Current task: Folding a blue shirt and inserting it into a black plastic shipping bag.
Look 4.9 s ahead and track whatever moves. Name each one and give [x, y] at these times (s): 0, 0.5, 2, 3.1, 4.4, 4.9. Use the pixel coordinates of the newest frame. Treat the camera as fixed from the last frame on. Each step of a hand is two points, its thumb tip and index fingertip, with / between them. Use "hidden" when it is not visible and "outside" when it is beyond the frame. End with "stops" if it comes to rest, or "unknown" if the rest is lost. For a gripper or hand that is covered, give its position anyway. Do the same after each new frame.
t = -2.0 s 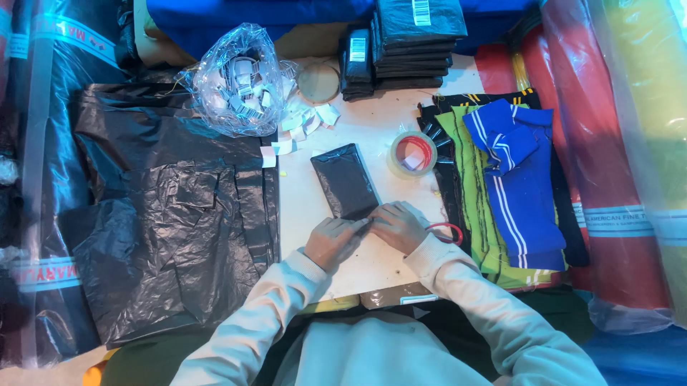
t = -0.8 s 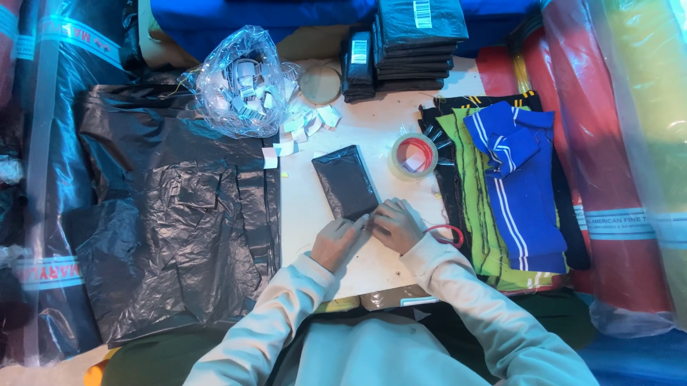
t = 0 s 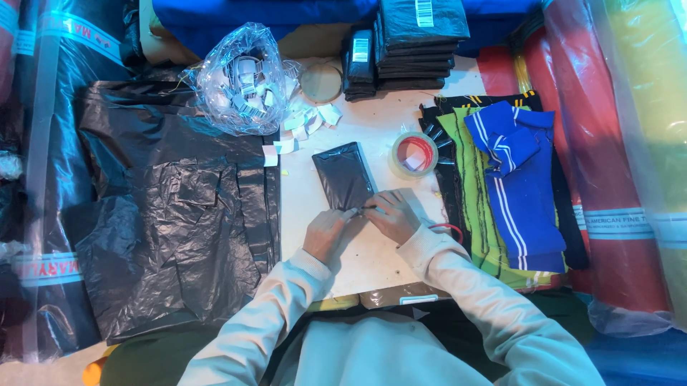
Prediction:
left hand: [349, 221]/[347, 218] [352, 226]/[358, 218] [346, 208]/[345, 186] [354, 230]/[361, 213] [353, 235]/[365, 210] [355, 236]/[366, 211]
right hand: [363, 212]/[367, 213] [363, 213]/[371, 216] [359, 203]/[363, 202] [356, 198]/[362, 196] [359, 195]/[337, 192] [361, 212]/[342, 182]

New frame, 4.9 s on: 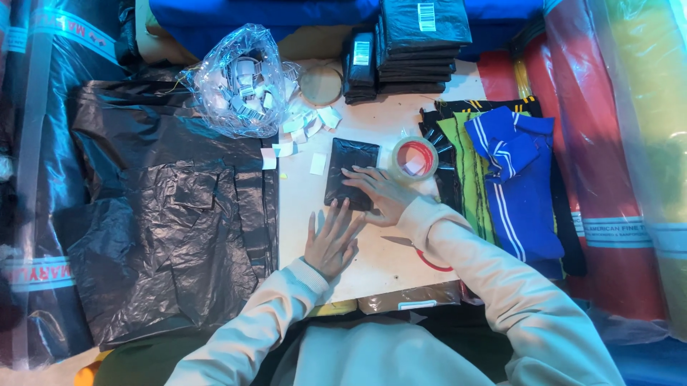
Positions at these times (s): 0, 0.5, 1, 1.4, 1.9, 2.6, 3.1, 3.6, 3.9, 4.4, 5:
right hand: [360, 217]/[342, 187] [355, 200]/[356, 191] [370, 210]/[363, 202] [370, 211]/[371, 211] [377, 201]/[377, 203] [351, 197]/[355, 199] [350, 197]/[355, 198] [346, 197]/[356, 200] [347, 197]/[363, 199] [351, 198]/[365, 195] [349, 187]/[371, 197]

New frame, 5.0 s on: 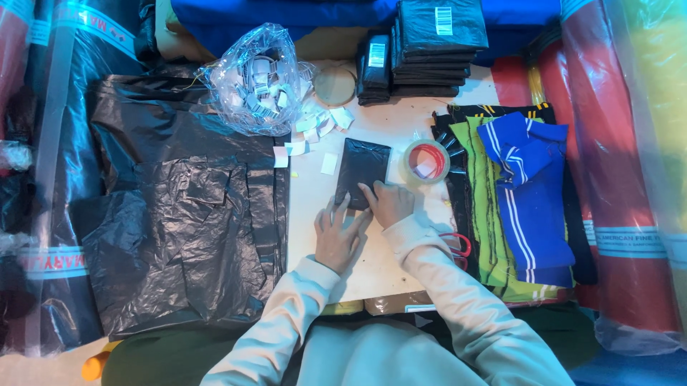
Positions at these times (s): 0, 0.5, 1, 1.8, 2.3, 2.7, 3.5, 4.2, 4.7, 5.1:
black plastic-wrapped package: [363, 175] [361, 176] [362, 177] [359, 175] [358, 175] [358, 174] [358, 180] [360, 196] [346, 199] [349, 206]
left hand: [356, 234]/[367, 212] [342, 212]/[335, 208] [343, 212]/[334, 213] [341, 214]/[333, 213] [345, 213]/[338, 216] [346, 212]/[336, 212] [344, 217]/[342, 207] [358, 212]/[346, 183] [337, 216]/[343, 195] [345, 225]/[320, 195]
right hand: [360, 187]/[381, 199] [361, 213]/[356, 202] [375, 215]/[381, 214] [380, 211]/[383, 210] [377, 211]/[381, 212] [382, 206]/[390, 201] [378, 212]/[377, 207] [358, 210]/[362, 182] [394, 206]/[383, 194] [385, 202]/[380, 184]

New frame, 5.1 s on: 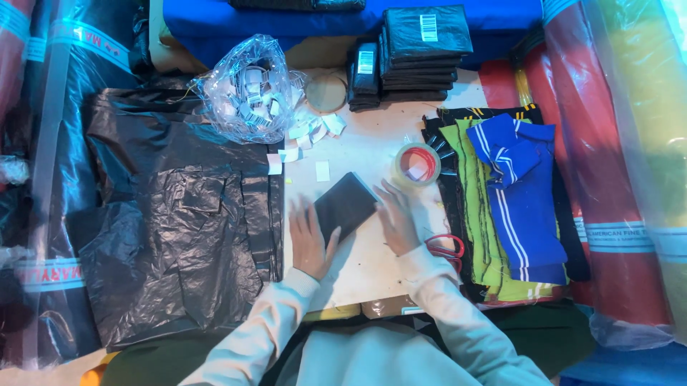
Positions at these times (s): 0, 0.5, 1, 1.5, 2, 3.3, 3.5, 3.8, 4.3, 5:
black plastic-wrapped package: [342, 209] [356, 222] stops
left hand: [339, 228]/[314, 199] [358, 229]/[341, 193] [316, 187]/[283, 166] [287, 136]/[282, 119] [264, 112]/[256, 120] [356, 210]/[353, 200] [360, 215]/[357, 205] [356, 217]/[366, 222] [355, 219]/[358, 222] [352, 214]/[358, 222]
right hand: [378, 205]/[373, 187] [367, 216]/[369, 193] [358, 217]/[362, 190] [358, 217]/[361, 191] [358, 217]/[362, 191] [373, 213]/[371, 200] [376, 211]/[374, 209] [382, 207]/[381, 204] [368, 213]/[369, 210] [358, 220]/[359, 211]

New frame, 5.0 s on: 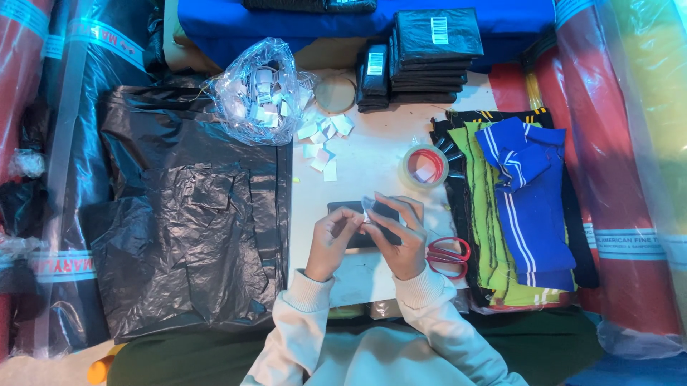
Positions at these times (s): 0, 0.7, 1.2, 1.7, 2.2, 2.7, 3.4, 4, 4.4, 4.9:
white barcode sticker: [367, 210] [385, 209] [392, 200] [379, 214] [371, 224] [368, 220] [377, 223] [368, 217] stops
white sticker backing paper: hidden [371, 216] [309, 166] [318, 171] stops
left hand: [359, 216]/[365, 224] [358, 215]/[362, 222] [315, 171]/[303, 172] [369, 212]/[364, 215] [361, 221]/[362, 228] [351, 233]/[337, 208] [360, 229]/[343, 195] [363, 233]/[350, 191] stops
right hand: [365, 222]/[367, 213] [401, 207]/[393, 213] [399, 213]/[398, 207] [383, 224]/[392, 207] [377, 227]/[381, 213] [380, 218]/[381, 203] [387, 219]/[388, 202] [378, 212]/[376, 197] [376, 213]/[374, 202] [377, 214]/[374, 206]

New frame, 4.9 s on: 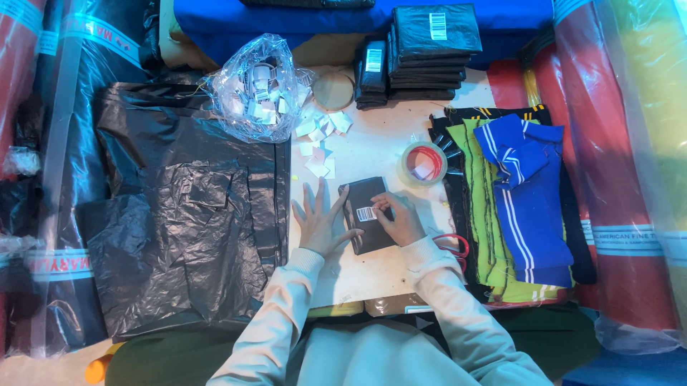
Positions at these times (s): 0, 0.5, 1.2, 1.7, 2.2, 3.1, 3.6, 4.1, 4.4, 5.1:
black plastic-wrapped package: [368, 216] [368, 216] [368, 216] [368, 216] [368, 216] [364, 210] [463, 17] [439, 19] stops
white barcode sticker: [367, 213] [368, 213] [369, 213] [369, 213] [369, 213] [356, 209] [466, 15] [441, 18] stops
left hand: [363, 231]/[348, 187] [360, 230]/[349, 187] [362, 230]/[349, 187] [362, 229]/[349, 187] [363, 231]/[349, 188] [332, 208]/[318, 183] [334, 206]/[322, 182] [334, 206]/[322, 182] [335, 205]/[323, 182] [343, 207]/[333, 182]
right hand: [375, 210]/[373, 202] [371, 211]/[374, 193] [367, 232]/[371, 206] [352, 238]/[357, 210] [373, 234]/[382, 207] [375, 213]/[388, 194] outside [420, 38]/[457, 8] [409, 39]/outside [386, 95]/[415, 63]

